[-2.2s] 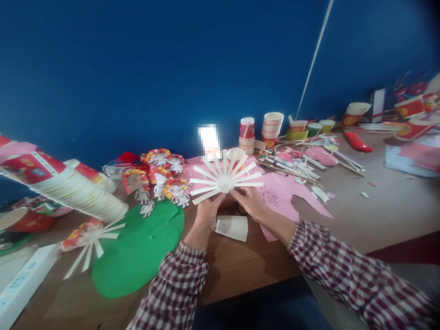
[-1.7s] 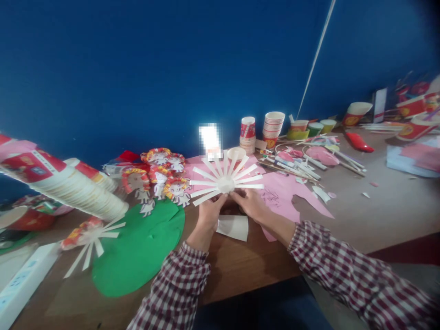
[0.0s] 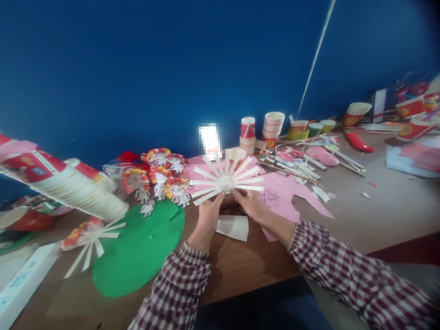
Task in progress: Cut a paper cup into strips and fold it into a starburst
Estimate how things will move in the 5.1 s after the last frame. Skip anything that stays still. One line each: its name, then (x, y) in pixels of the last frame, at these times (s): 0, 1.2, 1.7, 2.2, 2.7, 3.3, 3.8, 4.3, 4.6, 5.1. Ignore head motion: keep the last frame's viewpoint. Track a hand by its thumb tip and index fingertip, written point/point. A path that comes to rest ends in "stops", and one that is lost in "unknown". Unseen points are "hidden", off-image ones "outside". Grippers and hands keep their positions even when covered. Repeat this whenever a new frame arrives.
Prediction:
white paper cup starburst: (225, 183) (225, 183) (215, 183) (211, 183) (212, 185) (209, 183) (210, 183) (205, 181) (204, 181) (218, 177)
black-handled scissors: (238, 205) (238, 205) (238, 205) (232, 189) (232, 193) (231, 195) (232, 194) (232, 193) (231, 187) (239, 179)
left hand: (226, 192)/(221, 186) (226, 191)/(222, 186) (214, 188)/(211, 190) (211, 189)/(207, 186) (208, 188)/(206, 186) (205, 187)/(203, 187) (206, 188)/(203, 185) (205, 188)/(202, 187) (205, 188)/(202, 188) (221, 183)/(220, 183)
right hand: (233, 191)/(231, 195) (230, 192)/(228, 195) (221, 226)/(216, 215) (232, 202)/(234, 202) (239, 199)/(237, 199) (240, 201)/(237, 198) (244, 196)/(240, 191) (232, 192)/(229, 189) (229, 195)/(229, 188) (233, 183)/(234, 175)

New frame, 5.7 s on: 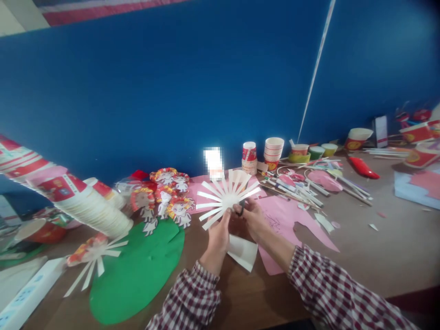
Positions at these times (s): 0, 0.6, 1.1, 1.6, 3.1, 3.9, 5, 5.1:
white paper cup starburst: (228, 200) (232, 199) (234, 200) (235, 199) (211, 196) (230, 203) (196, 189) (196, 189)
black-handled scissors: (241, 207) (245, 204) (245, 205) (246, 203) (237, 200) (245, 202) (231, 213) (227, 212)
left hand: (230, 208)/(225, 201) (224, 210)/(223, 205) (224, 210)/(227, 207) (222, 209)/(228, 206) (211, 205)/(212, 202) (229, 213)/(231, 209) (198, 198)/(201, 196) (197, 198)/(200, 195)
right hand: (235, 207)/(239, 201) (238, 205)/(242, 199) (239, 203)/(243, 195) (239, 202)/(245, 198) (232, 208)/(235, 200) (237, 205)/(242, 197) (238, 220)/(234, 211) (238, 222)/(232, 211)

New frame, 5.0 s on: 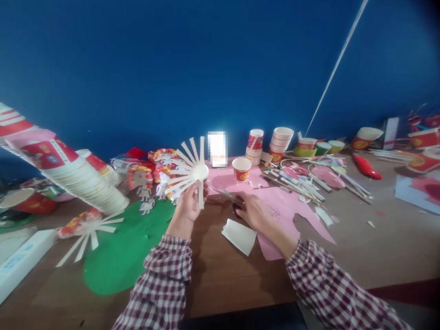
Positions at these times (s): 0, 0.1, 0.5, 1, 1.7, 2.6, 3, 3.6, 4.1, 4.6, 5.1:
white paper cup starburst: (198, 171) (198, 172) (218, 179) (224, 183) (231, 190) (233, 186) (232, 187) (230, 187) (230, 188) (230, 190) (233, 188)
black-handled scissors: (233, 199) (228, 198) (230, 204) (233, 206) (236, 212) stops
left hand: (200, 181)/(202, 179) (199, 181)/(202, 179) (217, 189)/(219, 189) (221, 192)/(223, 192) (227, 199)/(229, 198) (232, 196)/(233, 195) stops
right hand: (238, 207)/(236, 198) (238, 208)/(233, 198) (234, 209)/(228, 200) (234, 210)/(228, 205) (235, 194)/(236, 194) (236, 194)/(235, 196) (235, 194)/(234, 198) (234, 195)/(233, 200) (234, 195)/(237, 204) (235, 195)/(235, 206) (236, 194)/(237, 202)

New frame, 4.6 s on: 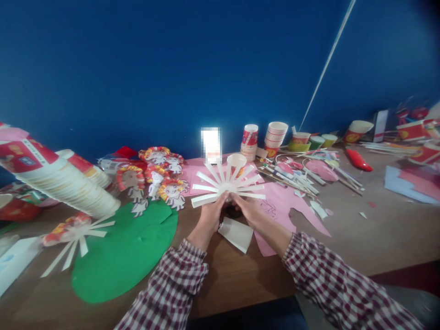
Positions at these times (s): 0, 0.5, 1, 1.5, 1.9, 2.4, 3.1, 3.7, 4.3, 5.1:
right hand: (231, 193)/(232, 203) (232, 192)/(233, 199) (231, 193)/(231, 196) (232, 193)/(232, 192) (231, 193)/(231, 193) (234, 193)/(235, 197) (232, 194)/(233, 196) stops

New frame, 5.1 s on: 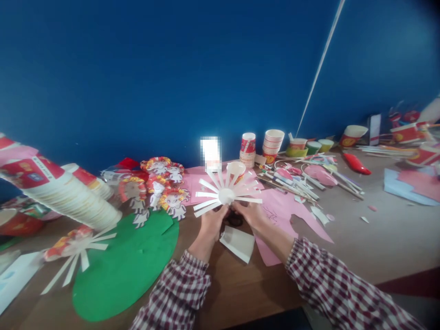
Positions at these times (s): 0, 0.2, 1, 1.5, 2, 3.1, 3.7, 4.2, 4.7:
white paper cup starburst: (226, 195) (226, 195) (227, 193) (211, 189) (206, 188) (211, 189) (228, 191) (229, 194) (229, 196)
black-handled scissors: (234, 219) (234, 219) (234, 219) (226, 214) (229, 210) (237, 195) (242, 199) stops
left hand: (230, 203)/(228, 206) (230, 203)/(228, 206) (229, 201)/(227, 197) (212, 195)/(209, 196) (206, 195)/(204, 195) (213, 197)/(213, 198) (233, 204)/(231, 199) (213, 202)/(213, 199) (209, 207)/(208, 202)
right hand: (231, 201)/(232, 201) (231, 201)/(232, 203) (232, 198)/(231, 199) (227, 219)/(225, 212) (238, 212)/(234, 208) (229, 204)/(231, 191) (236, 197)/(240, 192) stops

